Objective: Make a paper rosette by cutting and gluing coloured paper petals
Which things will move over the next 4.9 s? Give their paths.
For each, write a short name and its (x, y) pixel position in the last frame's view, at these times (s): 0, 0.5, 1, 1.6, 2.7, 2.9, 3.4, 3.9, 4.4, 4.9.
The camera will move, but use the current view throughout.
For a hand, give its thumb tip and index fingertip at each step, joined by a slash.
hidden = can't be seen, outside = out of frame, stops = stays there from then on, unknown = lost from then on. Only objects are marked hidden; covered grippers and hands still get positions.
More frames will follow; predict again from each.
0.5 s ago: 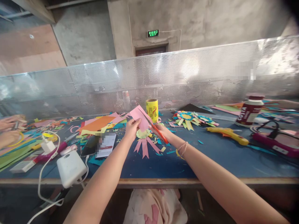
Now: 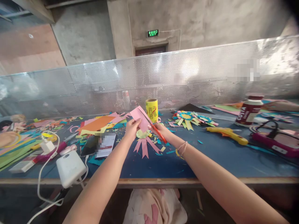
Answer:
red and yellow scissors: (155, 129) (156, 128) (157, 127) (157, 127) (156, 128) (156, 128) (162, 121) (157, 126) stops
pink paper sheet: (140, 118) (142, 118) (144, 121) (145, 122) (125, 121) (129, 125) (125, 128) stops
narrow pink paper petal strip: hidden hidden hidden hidden hidden hidden (148, 117) (139, 115) (145, 116) (144, 116)
left hand: (143, 119)/(142, 120) (145, 120)/(144, 120) (147, 122)/(146, 122) (147, 123)/(147, 121) (128, 124)/(126, 124) (132, 124)/(130, 123) (150, 125)/(149, 125) (140, 120)/(140, 121) (143, 122)/(142, 123) (143, 122)/(142, 123)

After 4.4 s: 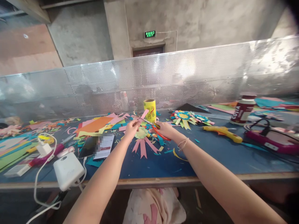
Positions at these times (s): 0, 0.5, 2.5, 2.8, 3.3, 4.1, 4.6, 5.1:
red and yellow scissors: (155, 129) (155, 128) (170, 134) stops
narrow pink paper petal strip: (143, 116) (142, 116) (144, 127) (145, 125) (146, 126) (146, 125) (144, 124) (143, 123)
yellow hot glue gun: (223, 131) (223, 131) (193, 104) (176, 117) (166, 124) (166, 123) (171, 119) hidden
left hand: (141, 122)/(140, 123) (141, 122)/(140, 123) (145, 125)/(144, 125) (146, 126)/(144, 126) (147, 125)/(145, 126) (147, 125)/(145, 125) (145, 123)/(142, 124) (144, 123)/(141, 123)
right hand: (149, 130)/(155, 130) (149, 130)/(157, 131) (189, 112)/(195, 109) (174, 121)/(178, 117) (169, 129)/(168, 123) (169, 128)/(170, 127) (170, 125)/(175, 123) unknown

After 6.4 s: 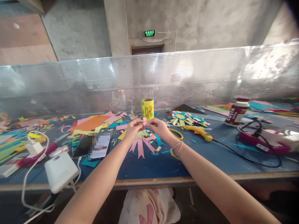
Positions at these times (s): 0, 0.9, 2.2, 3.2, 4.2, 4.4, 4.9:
right hand: (146, 124)/(147, 126) (146, 123)/(149, 126) (147, 123)/(150, 124) (148, 121)/(150, 123) (149, 121)/(151, 123) (149, 122)/(151, 123) (176, 121)/(179, 121)

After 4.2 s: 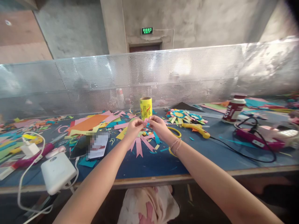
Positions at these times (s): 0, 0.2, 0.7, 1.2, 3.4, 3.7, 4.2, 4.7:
narrow pink paper petal strip: (146, 121) (146, 121) (143, 120) (145, 124) (141, 115) (142, 114) (142, 116) (151, 113)
yellow hot glue gun: (197, 129) (197, 129) (197, 129) (190, 127) (188, 118) (197, 125) stops
left hand: (148, 123)/(145, 124) (148, 123)/(145, 124) (143, 122)/(141, 123) (146, 125)/(143, 126) (144, 124)/(143, 116) (145, 125)/(144, 115) (140, 118)/(145, 117) (135, 127)/(133, 127)
right hand: (147, 120)/(149, 121) (147, 120)/(150, 122) (174, 119)/(177, 119) (187, 128)/(193, 127) (181, 120)/(184, 116) (143, 119)/(145, 115) (143, 117)/(144, 117) (151, 114)/(151, 114)

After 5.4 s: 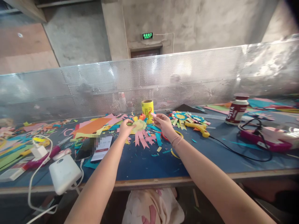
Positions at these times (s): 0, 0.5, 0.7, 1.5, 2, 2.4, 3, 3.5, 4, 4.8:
narrow pink paper petal strip: (154, 116) (154, 116) (152, 116) (150, 125) hidden hidden hidden hidden hidden hidden
paper rosette with pink tails: (138, 126) (134, 119) (133, 119) (140, 124) (139, 123) (139, 124) (139, 123) (139, 123) (139, 123) (140, 117)
left hand: (136, 125)/(132, 124) (131, 119)/(124, 115) (130, 118)/(126, 115) (136, 122)/(134, 116) (136, 122)/(133, 117) (136, 121)/(133, 117) (136, 121)/(132, 117) (135, 121)/(133, 117) (136, 121)/(133, 117) (136, 119)/(139, 119)
right hand: (153, 117)/(155, 117) (154, 118)/(156, 114) (153, 118)/(154, 116) (147, 122)/(150, 120) (148, 123)/(149, 120) (149, 123)/(149, 120) (149, 123)/(150, 119) (149, 123)/(151, 119) (149, 122)/(151, 119) (151, 124)/(147, 123)

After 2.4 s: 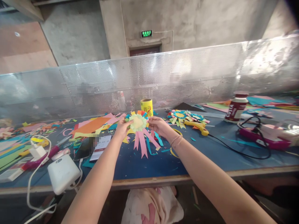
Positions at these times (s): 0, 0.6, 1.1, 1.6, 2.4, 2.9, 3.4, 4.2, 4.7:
paper rosette with pink tails: (138, 123) (138, 122) (138, 122) (138, 122) (139, 116) (139, 115) (139, 115) (149, 111) (144, 118)
left hand: (135, 120)/(132, 116) (135, 120)/(131, 116) (134, 120)/(131, 116) (135, 120)/(131, 116) (135, 118)/(138, 118) (132, 119)/(137, 118) (137, 119)/(138, 118) (126, 114)/(128, 115) (134, 116)/(138, 119)
right hand: (148, 122)/(148, 119) (148, 122)/(149, 118) (148, 122)/(150, 118) (148, 121)/(150, 118) (150, 123)/(145, 122) (150, 123)/(145, 122) (152, 123)/(145, 122) (155, 115)/(156, 112) (150, 118)/(150, 115)

